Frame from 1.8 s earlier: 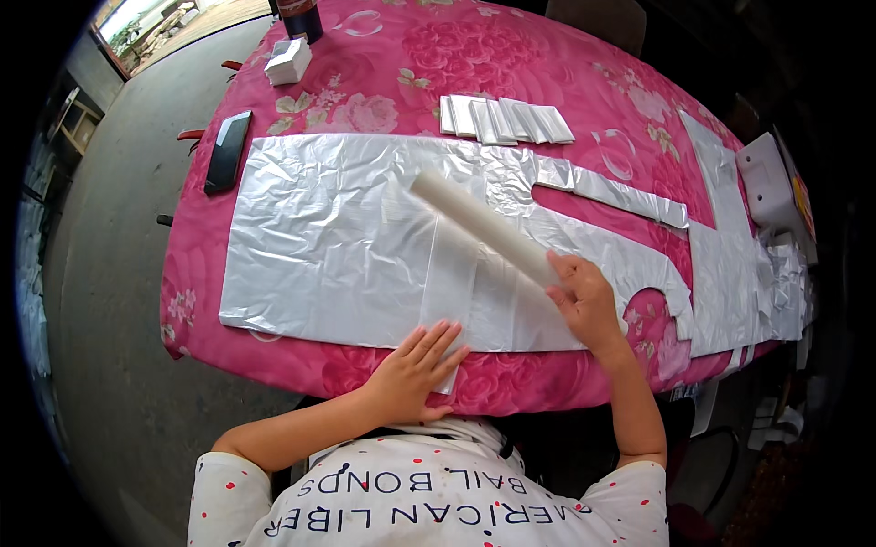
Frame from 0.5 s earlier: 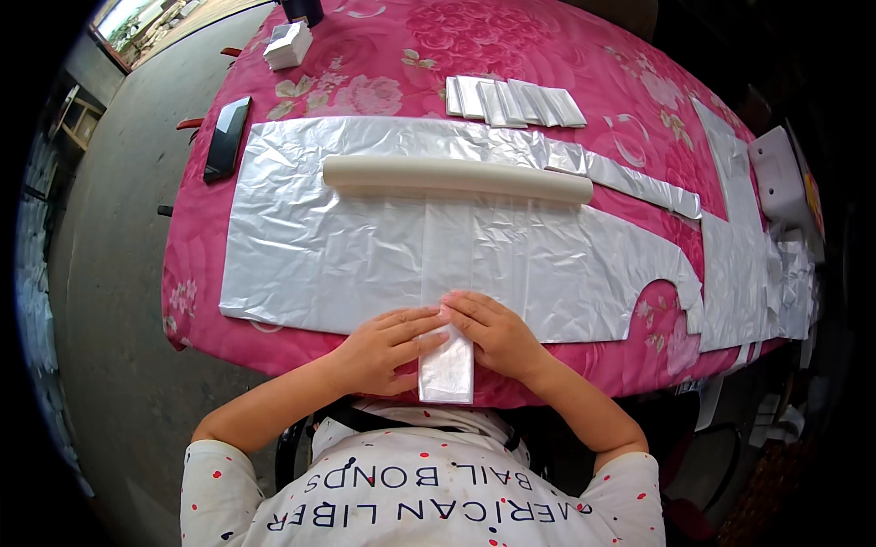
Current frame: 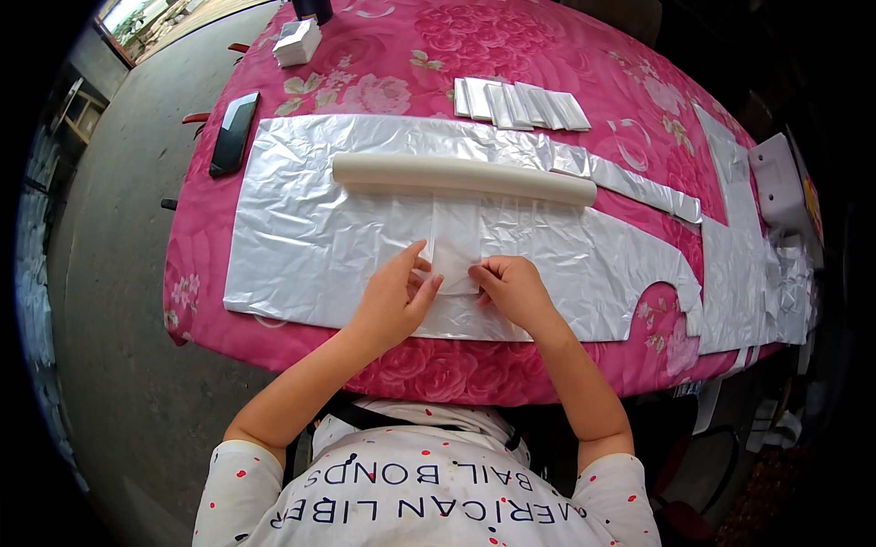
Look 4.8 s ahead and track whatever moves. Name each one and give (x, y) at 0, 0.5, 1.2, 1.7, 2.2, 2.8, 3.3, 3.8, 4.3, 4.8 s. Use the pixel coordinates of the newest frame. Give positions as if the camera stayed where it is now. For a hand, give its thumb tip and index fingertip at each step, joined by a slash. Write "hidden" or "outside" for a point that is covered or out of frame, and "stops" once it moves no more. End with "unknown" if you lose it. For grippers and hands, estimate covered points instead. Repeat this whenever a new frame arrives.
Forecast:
folded translucent plastic bag: (454, 260) (455, 249) (452, 282) (444, 261) (443, 253) (457, 269) (452, 261) (403, 304) (370, 390) (578, 105)
left hand: (434, 289)/(426, 248) (463, 328)/(450, 272) (435, 323)/(454, 303) (428, 278)/(411, 232) (418, 276)/(412, 230) (482, 297)/(448, 232) (472, 294)/(430, 228) (353, 402)/(361, 393) (362, 402)/(360, 391) (376, 383)/(385, 372)
right hand: (474, 273)/(470, 276) (472, 284)/(482, 263) (476, 294)/(456, 283) (462, 268)/(466, 274) (457, 251)/(472, 273) (461, 253)/(475, 272) (483, 260)/(489, 242) (369, 314)/(377, 259) (373, 388)/(374, 374) (571, 102)/(579, 102)

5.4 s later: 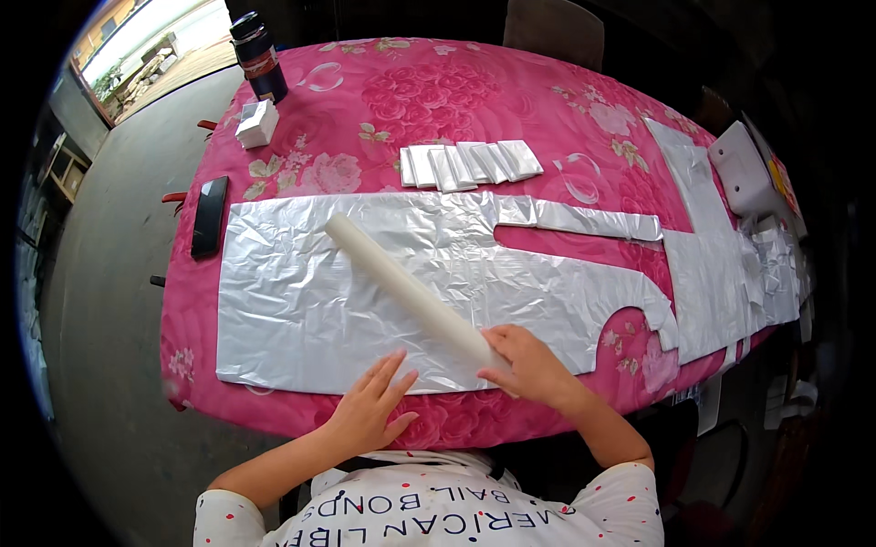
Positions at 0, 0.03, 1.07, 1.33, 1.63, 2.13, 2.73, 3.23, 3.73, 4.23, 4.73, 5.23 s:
white plastic tube: (422, 302) (419, 315) (474, 323) (476, 323) (474, 328) (492, 328) (496, 335) (488, 335) stops
translucent plastic bag: (431, 293) (431, 293) (476, 294) (473, 313) (388, 301) (364, 297) (369, 292) (373, 288) (417, 270) (360, 286) (346, 294) (358, 297)
left hand: (409, 420)/(412, 388) (417, 412)/(417, 372) (492, 391)/(497, 346) (478, 365)/(479, 348) (332, 335)/(338, 335) (268, 314)/(272, 310) (472, 327)/(475, 285) (470, 331)/(470, 288) (471, 331)/(470, 288) (473, 329)/(471, 288) (451, 306)/(452, 274) (435, 212)/(458, 226)
right hand: (489, 362)/(485, 325) (481, 380)/(474, 343) (606, 309)/(619, 312) (464, 401)/(467, 374) (450, 439)/(477, 414) (486, 432)/(506, 421) (489, 436)/(508, 429) (510, 214)/(492, 231) (666, 189)/(655, 171) (286, 290)/(283, 264) (318, 366)/(309, 311) (502, 336)/(500, 297)

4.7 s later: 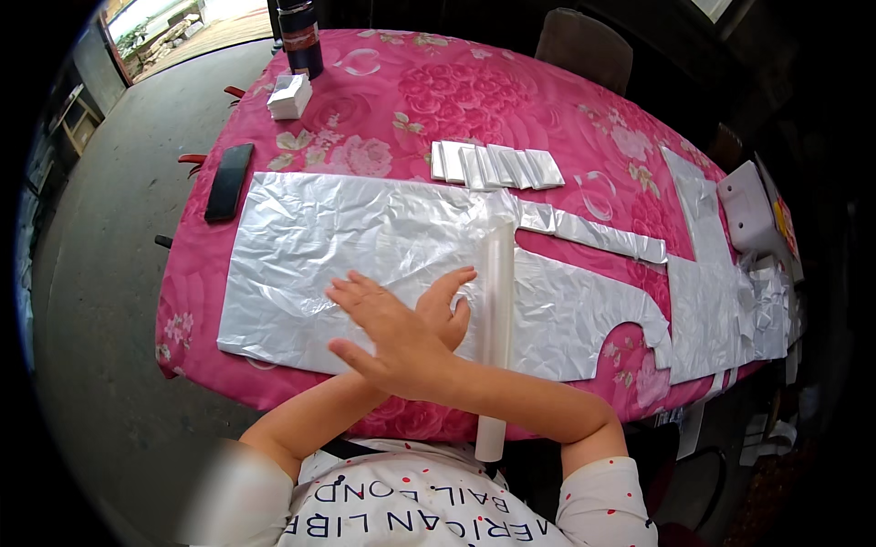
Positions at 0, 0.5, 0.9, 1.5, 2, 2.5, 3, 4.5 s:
white plastic tube: (497, 335) (497, 335) (468, 335) (350, 312) (265, 296) (265, 302) (307, 268) (378, 273)
translucent plastic bag: (370, 273) (375, 280) (370, 282) (291, 283) (242, 264) (244, 267) (305, 213) (389, 223)
left hand: (463, 300)/(466, 269) (456, 207)/(474, 224) (396, 219)/(411, 230) (247, 340)/(265, 334) (262, 383)/(233, 344) (286, 413)/(260, 368) (296, 423)/(343, 381) (315, 381)/(383, 396)
right hand: (332, 345)/(328, 288) (510, 334)/(512, 296) (448, 333)/(443, 285) (364, 339)/(346, 297) (219, 293)/(202, 270) (245, 318)/(257, 257) (283, 255)/(276, 243) (349, 410)/(347, 374)

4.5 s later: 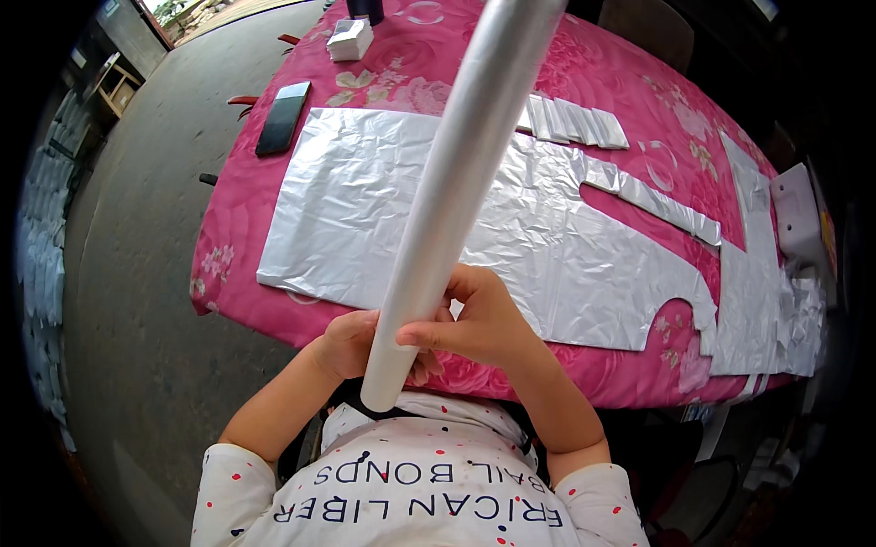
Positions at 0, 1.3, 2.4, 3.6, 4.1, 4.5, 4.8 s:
white plastic tube: (449, 198) (413, 332) (460, 396) (592, 228) (608, 239) (567, 266) (559, 261)
translucent plastic bag: (468, 144) (450, 288) (543, 260) (498, 266) (506, 257) (509, 258) (499, 272)
left hand: (366, 309)/(436, 335) (375, 394)/(380, 387) (373, 419)/(384, 392) (470, 387)/(490, 323) (481, 316)/(471, 261) (486, 345)/(497, 289) (470, 392)/(502, 331)
right hand: (400, 343)/(402, 305) (521, 195)/(522, 197) (615, 187)/(611, 198) (600, 251)/(612, 228) (621, 284)/(630, 259) (581, 295)/(592, 264) (577, 301)/(584, 266)

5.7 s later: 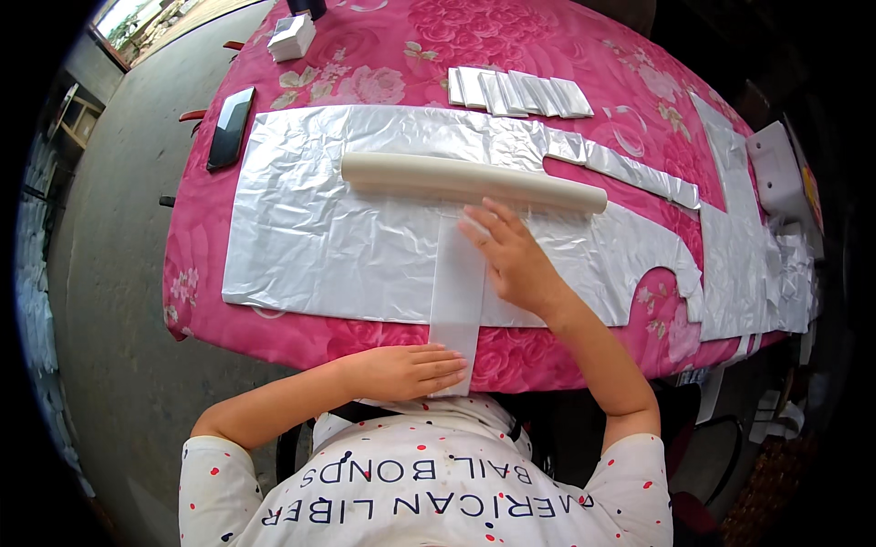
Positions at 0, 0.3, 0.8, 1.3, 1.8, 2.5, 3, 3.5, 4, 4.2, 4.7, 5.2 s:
translucent plastic bag: (458, 290) (462, 317) (468, 305) (466, 238) (470, 240) (455, 301) (445, 270) (448, 268) (454, 272) (449, 269) (339, 385) (477, 172)
left hand: (430, 387)/(463, 374) (434, 386)/(462, 367) (443, 320)/(450, 278) (467, 320)/(460, 264) (449, 297)/(456, 252) (430, 333)/(448, 310) (435, 291)/(400, 240) (463, 307)/(456, 246) (451, 311)/(423, 244) (384, 350)/(395, 330) (342, 373)/(354, 376) (372, 238)/(371, 202)
right hand: (494, 257)/(465, 229) (483, 335)/(452, 312) (482, 299)/(474, 288) (473, 275)/(480, 274) (493, 272)/(475, 248) (481, 315)/(469, 305) (462, 272)/(474, 277) (462, 273)/(474, 281) (488, 282)/(497, 266) (432, 277)/(430, 233) (323, 375)/(310, 334) (503, 176)/(501, 170)

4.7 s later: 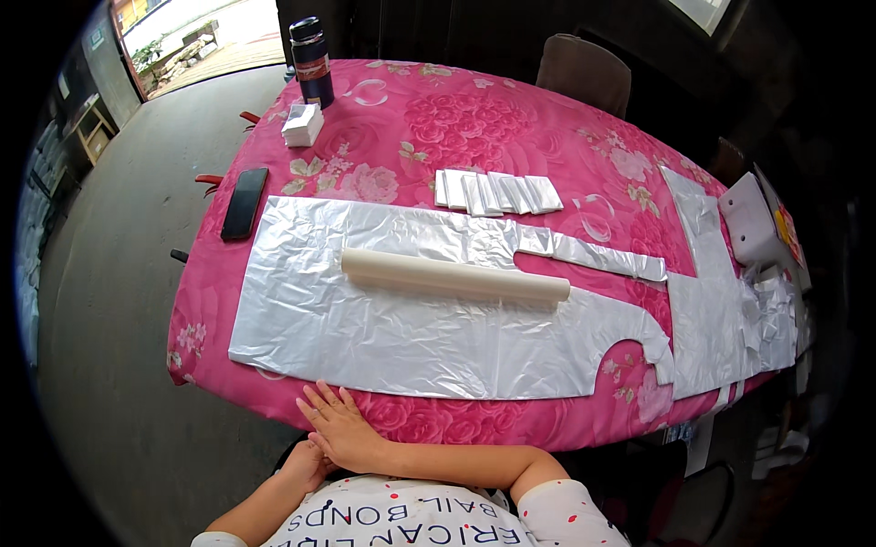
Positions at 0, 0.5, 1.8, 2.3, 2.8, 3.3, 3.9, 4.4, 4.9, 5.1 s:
translucent plastic bag: (328, 444) (453, 268) hidden hidden hidden hidden hidden hidden hidden hidden
bunch of folded plastic bags: (497, 193) (497, 193) (466, 295) (448, 354) (454, 357) (459, 359) (305, 171) (302, 166) stops
left hand: (330, 436)/(341, 439) (363, 322)/(364, 291) (481, 314)/(455, 266) (465, 396)/(442, 314) (464, 382)/(452, 329) (442, 370)/(443, 336) (301, 169)/(309, 172) (298, 163)/(287, 163) (291, 148)/(293, 154) (285, 139)/(292, 152)
right hand: (314, 434)/(304, 398) (475, 271)/(474, 265) (451, 317)/(490, 238) (428, 373)/(475, 307) (445, 363)/(458, 311) (445, 362)/(450, 335) (309, 198)/(329, 165) (300, 190)/(316, 152) (294, 189)/(319, 152) (292, 190)/(318, 152)

